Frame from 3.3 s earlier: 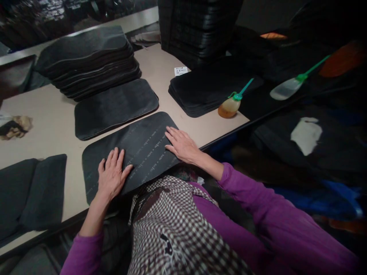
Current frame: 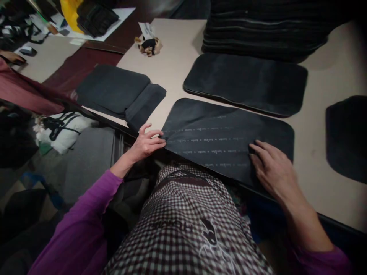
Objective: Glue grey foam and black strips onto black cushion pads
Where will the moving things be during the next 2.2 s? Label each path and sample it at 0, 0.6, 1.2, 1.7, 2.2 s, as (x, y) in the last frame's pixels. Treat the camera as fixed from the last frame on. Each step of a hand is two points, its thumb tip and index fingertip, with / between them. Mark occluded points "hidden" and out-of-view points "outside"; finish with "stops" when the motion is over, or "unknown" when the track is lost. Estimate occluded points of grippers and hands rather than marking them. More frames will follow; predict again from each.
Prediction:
left hand: (162, 145)/(167, 146) (159, 149)/(164, 146) (183, 116)/(183, 108) (189, 107)/(182, 100) (190, 106)/(183, 93)
right hand: (251, 155)/(250, 145) (245, 156)/(253, 142) (247, 159)/(257, 139) (275, 132)/(288, 124) (273, 132)/(287, 128)

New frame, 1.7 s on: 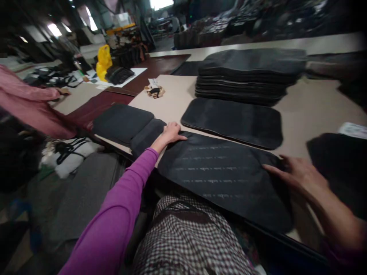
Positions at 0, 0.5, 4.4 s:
black cushion pad with printed backing: (221, 174) (215, 169) (233, 120)
left hand: (187, 139)/(181, 132) (187, 138)/(182, 127) (135, 107)/(132, 105)
right hand: (267, 165)/(278, 157) (264, 164)/(277, 161) (250, 182)/(245, 174)

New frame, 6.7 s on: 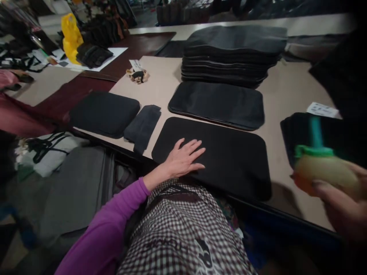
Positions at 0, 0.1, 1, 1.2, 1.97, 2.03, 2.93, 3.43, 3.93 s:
amber glue bottle with green nozzle: hidden (267, 155) (174, 146) (179, 137) (241, 130) (258, 135) (349, 216) (304, 226) (197, 171)

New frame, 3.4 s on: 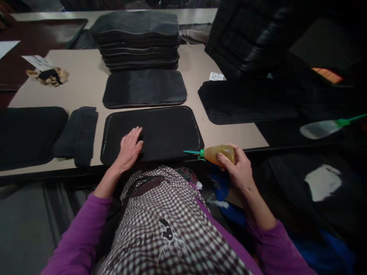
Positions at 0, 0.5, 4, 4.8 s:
amber glue bottle with green nozzle: (220, 155) (152, 153) hidden hidden
grey foam sheet: (29, 218) (29, 218) outside hidden
left hand: (141, 141)/(141, 129) (101, 138)/(110, 135) outside outside
right hand: (217, 154)/(222, 147) (139, 158)/(146, 145) (110, 196)/(96, 191) (68, 249)/(69, 203)

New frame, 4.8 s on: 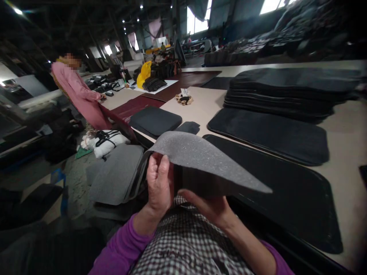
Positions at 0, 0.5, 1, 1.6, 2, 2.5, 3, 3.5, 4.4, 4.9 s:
grey foam sheet: (198, 160) (245, 191) (237, 183) (257, 181) (257, 177) (262, 175) (262, 173) (254, 178) (255, 169) (254, 168)
left hand: (165, 156)/(167, 151) (163, 166)/(161, 161) (172, 163)/(169, 160) (197, 153)/(188, 140) (198, 151)/(196, 150) (197, 151)/(195, 149) (194, 150)/(192, 148) (201, 153)/(196, 149) (207, 147)/(202, 144) (206, 148)/(204, 145)

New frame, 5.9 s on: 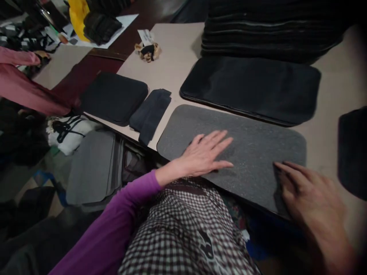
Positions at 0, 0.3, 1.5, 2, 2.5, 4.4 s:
left hand: (229, 160)/(229, 137) (217, 160)/(215, 137) (182, 148)/(181, 131) (197, 153)/(200, 133) (202, 161)/(214, 147) (227, 181)/(236, 159)
right hand: (281, 175)/(275, 165) (281, 174)/(275, 164) (326, 185)/(312, 175) outside unknown

